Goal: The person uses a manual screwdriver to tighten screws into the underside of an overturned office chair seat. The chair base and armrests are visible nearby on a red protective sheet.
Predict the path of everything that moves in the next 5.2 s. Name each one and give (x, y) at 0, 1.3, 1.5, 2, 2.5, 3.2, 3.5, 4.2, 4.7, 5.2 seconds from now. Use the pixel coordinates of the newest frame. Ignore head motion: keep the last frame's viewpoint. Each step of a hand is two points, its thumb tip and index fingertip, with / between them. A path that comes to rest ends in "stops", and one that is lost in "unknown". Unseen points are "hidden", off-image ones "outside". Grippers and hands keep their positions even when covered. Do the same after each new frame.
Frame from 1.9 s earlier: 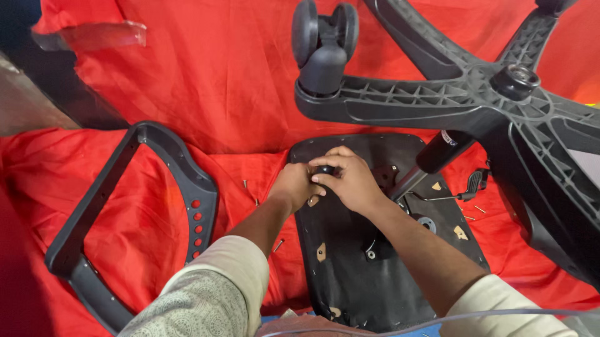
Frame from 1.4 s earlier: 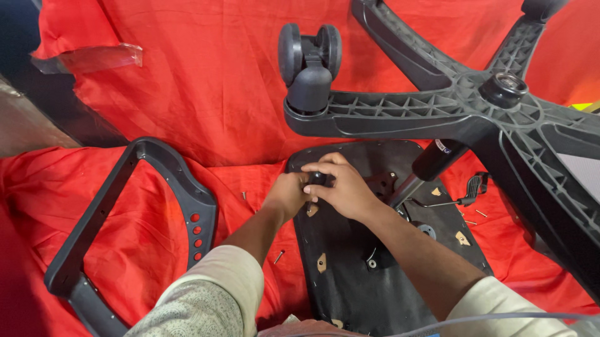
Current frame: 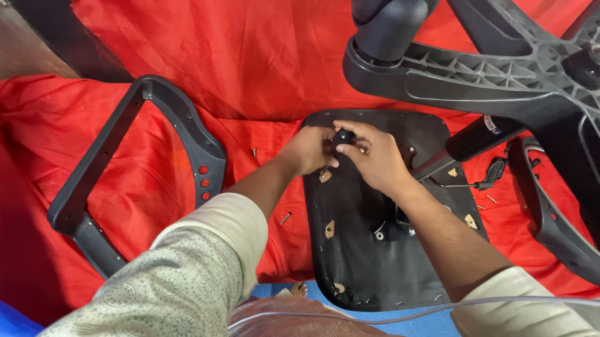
black-handled screwdriver: (338, 143) (341, 148) (344, 147) (342, 148) (341, 148) (350, 149) (342, 148) (343, 151) (343, 147) (336, 146)
left hand: (333, 162)/(339, 146) (340, 168)/(339, 150) (343, 170)/(336, 152) (338, 169)/(341, 159) (336, 167)/(340, 161) (342, 173)/(341, 165) (340, 167)/(342, 164) (336, 168)/(343, 164) (336, 168)/(337, 166) (331, 170)/(341, 163)
right hand: (339, 148)/(335, 123) (339, 158)/(336, 133) (338, 157)/(339, 136) (334, 156)/(334, 135) (331, 155)/(330, 140) (345, 158)/(340, 138) (345, 156)/(337, 134) (342, 163)/(336, 133) (343, 156)/(337, 132) (333, 152)/(331, 129)

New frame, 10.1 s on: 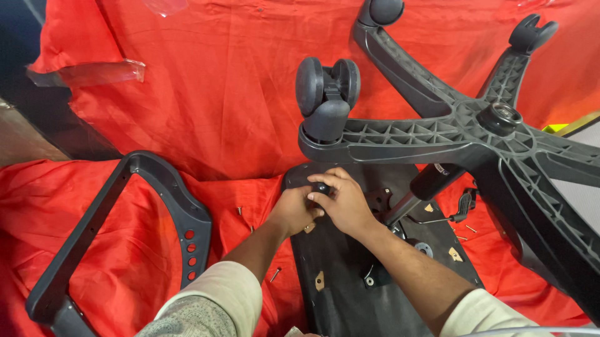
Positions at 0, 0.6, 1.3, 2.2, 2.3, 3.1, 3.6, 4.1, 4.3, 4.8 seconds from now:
black-handled screwdriver: (319, 189) (320, 190) (318, 189) (333, 193) (336, 192) (333, 197) (330, 201) (326, 203) (322, 203) (315, 202)
left hand: (321, 211)/(324, 203) (322, 214)/(316, 209) (315, 213)/(317, 200) (316, 227)/(317, 212) (309, 234)/(310, 221) (305, 242)/(305, 211) (305, 242)/(305, 211) (291, 238)/(304, 212) (287, 237)/(304, 212) (287, 228)/(306, 213)
right hand: (311, 197)/(310, 179) (313, 196)/(313, 180) (309, 195)/(309, 179) (323, 199)/(329, 182) (330, 194)/(337, 179) (331, 197)/(338, 184) (330, 204)/(330, 189) (328, 210)/(324, 196) (325, 209)/(319, 196) (319, 212)/(311, 204)

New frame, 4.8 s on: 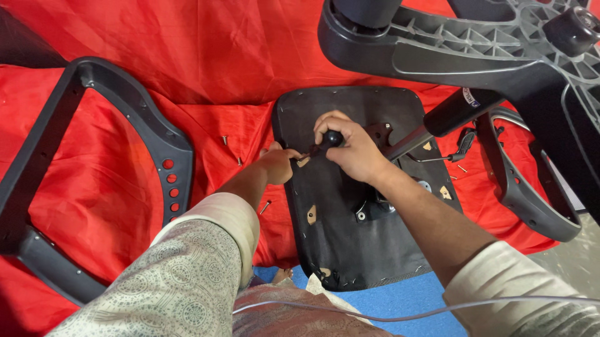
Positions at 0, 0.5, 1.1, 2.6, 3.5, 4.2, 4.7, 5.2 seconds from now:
black-handled screwdriver: (325, 143) (320, 132) (319, 132) (321, 154) (318, 153) (321, 152) (318, 152) (321, 148)
right hand: (329, 154)/(322, 145) (313, 139)/(315, 110) (314, 139)/(313, 119) (311, 165)/(315, 151) (314, 164)/(310, 147) (313, 165)/(313, 146) (314, 157)/(309, 145) (317, 159)/(310, 139)

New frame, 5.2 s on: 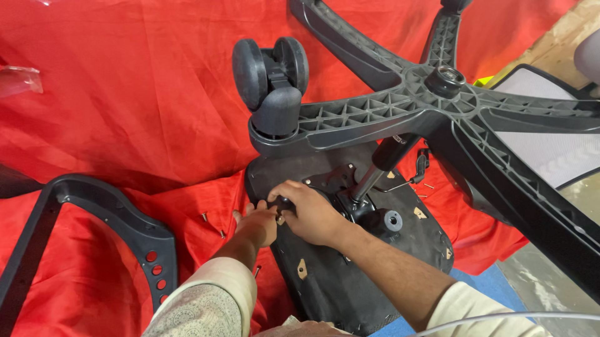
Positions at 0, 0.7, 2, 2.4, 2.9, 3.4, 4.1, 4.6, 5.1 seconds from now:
black-handled screwdriver: (283, 203) (280, 209) (284, 210) (280, 210) (276, 193) (272, 192) (277, 187) stops
left hand: (272, 224)/(276, 208) (270, 227)/(276, 213) (273, 225)/(269, 204) (265, 229)/(265, 204) (273, 207)/(274, 193) (274, 205)/(276, 199) (278, 208)/(275, 203) stops
right hand: (283, 214)/(271, 198) (282, 218)/(268, 207) (284, 217)/(272, 206) (278, 222)/(269, 205) (272, 208)/(267, 190) (269, 205)/(257, 189) (274, 202)/(265, 172) (280, 201)/(268, 184) (281, 202)/(268, 186)

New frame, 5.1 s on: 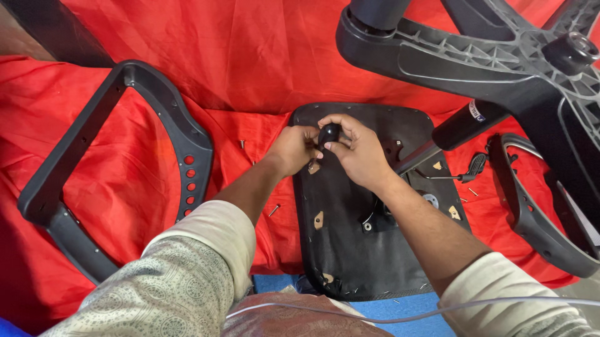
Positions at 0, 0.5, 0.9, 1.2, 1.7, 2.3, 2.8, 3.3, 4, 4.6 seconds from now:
black-handled screwdriver: (326, 137) (322, 136) (333, 135) (326, 139) (332, 136) (331, 134) (329, 133) (325, 160) (329, 149) (331, 148)
left hand: (318, 155)/(319, 152) (320, 157)/(322, 148) (321, 154)/(326, 154) (325, 155)/(328, 154) (323, 153)/(336, 147) (322, 154)/(328, 151) (316, 164)/(318, 150) (313, 177)/(313, 170) (292, 171)/(309, 165) (308, 174)/(306, 166)
right hand: (327, 146)/(322, 124) (319, 143)/(313, 117) (325, 144)/(322, 120) (324, 150)/(320, 121) (326, 145)/(327, 114) (325, 143)/(329, 113) (326, 140)/(324, 110) (330, 166)/(318, 153) (325, 158)/(321, 139) (334, 158)/(328, 135)

